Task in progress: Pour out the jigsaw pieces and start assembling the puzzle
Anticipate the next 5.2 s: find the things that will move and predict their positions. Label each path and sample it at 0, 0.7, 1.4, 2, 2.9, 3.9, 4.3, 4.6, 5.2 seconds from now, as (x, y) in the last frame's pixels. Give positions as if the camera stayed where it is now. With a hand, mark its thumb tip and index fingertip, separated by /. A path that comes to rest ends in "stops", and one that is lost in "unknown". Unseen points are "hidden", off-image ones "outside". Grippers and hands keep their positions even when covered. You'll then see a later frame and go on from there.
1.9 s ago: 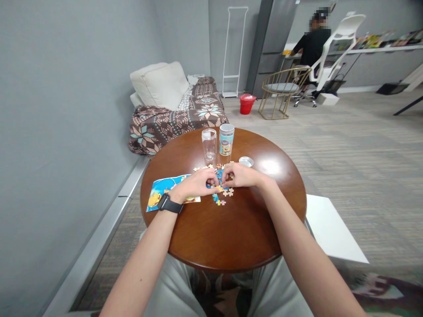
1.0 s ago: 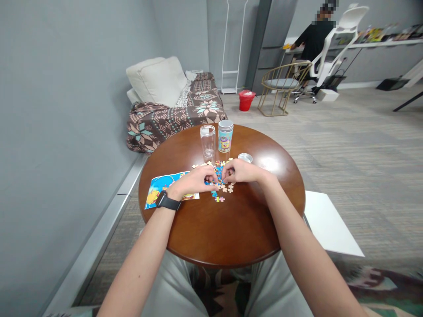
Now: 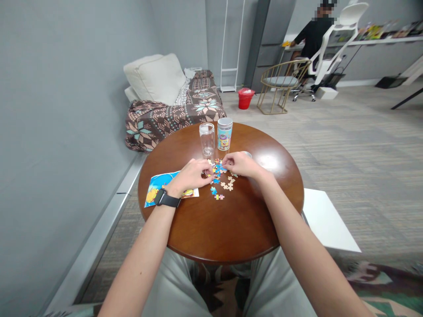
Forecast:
left hand: (213, 177)/(211, 178) (199, 164)/(199, 166) (199, 165)/(199, 166) (202, 166)/(201, 165) (212, 169)/(211, 170) (196, 165)/(195, 167) (197, 160)/(198, 164) (205, 166)/(203, 166) (203, 165)/(204, 166)
right hand: (226, 166)/(223, 167) (224, 171)/(223, 170) (222, 166)/(223, 171) (220, 163)/(224, 171) (214, 167)/(218, 171) (224, 166)/(222, 168) (229, 166)/(226, 169) (227, 166)/(223, 164) (210, 166)/(208, 167)

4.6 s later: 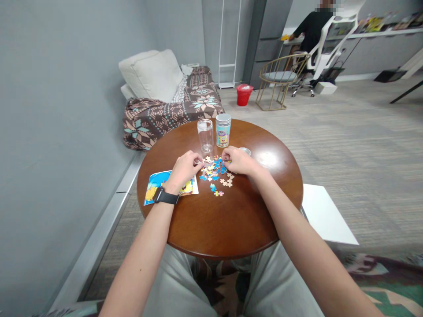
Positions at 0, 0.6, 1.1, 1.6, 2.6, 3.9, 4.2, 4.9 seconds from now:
right hand: (226, 163)/(222, 161) (208, 163)/(207, 164) (210, 163)/(206, 161) (211, 162)/(205, 159) (222, 156)/(213, 158) (221, 185)/(219, 180) (222, 184)/(221, 180) (214, 162)/(219, 170)

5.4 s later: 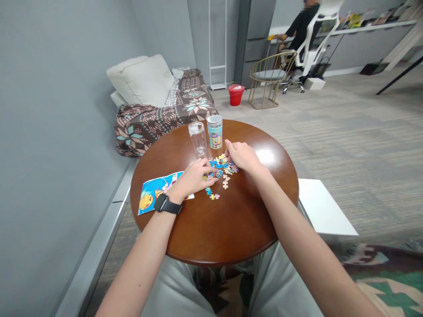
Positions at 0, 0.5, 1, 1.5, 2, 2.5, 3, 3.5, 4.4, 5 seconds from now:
left hand: (216, 178)/(217, 175) (218, 179)/(219, 174) (227, 181)/(230, 167) (223, 177)/(223, 172) (227, 188)/(224, 185) (222, 184)/(224, 187) (223, 185)/(222, 185) (219, 179)/(218, 185) (225, 183)/(227, 180) (226, 181)/(225, 181)
right hand: (224, 140)/(225, 157) (228, 147)/(227, 158) (228, 151)/(228, 162) (227, 154)/(230, 166) (226, 173)/(221, 169) (227, 174)/(224, 172) (228, 175)/(226, 172) (228, 170)/(222, 171) (228, 169)/(222, 174) (229, 165)/(222, 171)

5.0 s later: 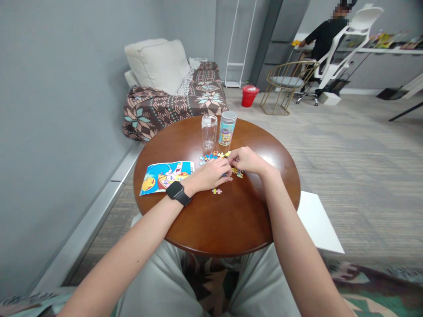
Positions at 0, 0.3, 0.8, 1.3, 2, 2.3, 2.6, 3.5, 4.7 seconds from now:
pile of colorful jigsaw pieces: (226, 167) (225, 167) (222, 171) (221, 170) (221, 170) (220, 170) (220, 170) (219, 170) (216, 169)
left hand: (230, 178)/(229, 178) (230, 179)/(227, 180) (218, 161)/(215, 163) (209, 158)/(209, 160) (208, 158)/(209, 160) (209, 158)/(209, 160) (208, 158)/(209, 160) (209, 158)/(209, 160) (195, 157)/(192, 159)
right hand: (236, 163)/(227, 167) (232, 169)/(226, 167) (231, 167)/(228, 168) (235, 152)/(228, 153) (231, 158)/(228, 158) (226, 158)/(225, 155) (224, 159)/(224, 159) stops

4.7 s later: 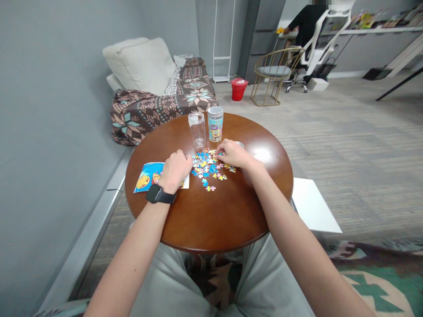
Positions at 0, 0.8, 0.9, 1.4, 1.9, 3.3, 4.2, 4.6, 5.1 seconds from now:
clear plastic jar: (197, 130) (197, 130) (197, 130) (197, 130) (197, 130) (197, 130) (197, 130) (197, 130) (190, 138)
round silver jar lid: (240, 145) (240, 145) (240, 145) (240, 145) (240, 145) (240, 145) (186, 110) (188, 114) (183, 120)
left hand: (186, 157)/(184, 159) (187, 150)/(186, 153) (188, 150)/(187, 154) (189, 151)/(189, 155) (191, 151)/(190, 156) (192, 154)/(192, 157) (188, 153)/(190, 156) (188, 154)/(190, 157) (194, 153)/(191, 145)
right hand: (215, 156)/(216, 156) (227, 153)/(225, 153) (226, 153)/(223, 154) (225, 146)/(220, 148) (225, 152)/(223, 151) (222, 147)/(217, 141) (187, 114)/(187, 110) (190, 119)/(189, 119) (186, 124)/(184, 122)

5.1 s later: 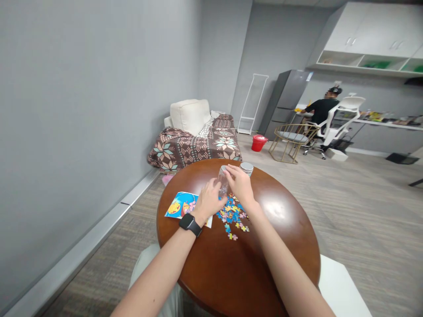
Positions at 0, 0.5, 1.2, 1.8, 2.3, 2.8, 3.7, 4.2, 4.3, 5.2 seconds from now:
clear plastic jar: (223, 181) (225, 180) (228, 180) (230, 181) stops
round silver jar lid: (225, 169) (231, 171) (236, 171) (236, 173) (237, 170) stops
left hand: (224, 195)/(223, 187) (229, 198)/(233, 191) (228, 196)/(236, 189) (230, 197)/(238, 190) (230, 195)/(236, 185) (224, 192)/(224, 189) (224, 198)/(228, 194) (226, 199)/(227, 195) (227, 201)/(228, 199) (226, 202)/(228, 201)
right hand: (225, 171)/(223, 169) (233, 175)/(227, 169) (240, 174)/(233, 169) (241, 174)/(233, 169) (233, 174)/(235, 158) (230, 177)/(237, 163) (244, 186)/(241, 189) (240, 198)/(239, 196) (242, 197)/(241, 196) (237, 203)/(237, 202)

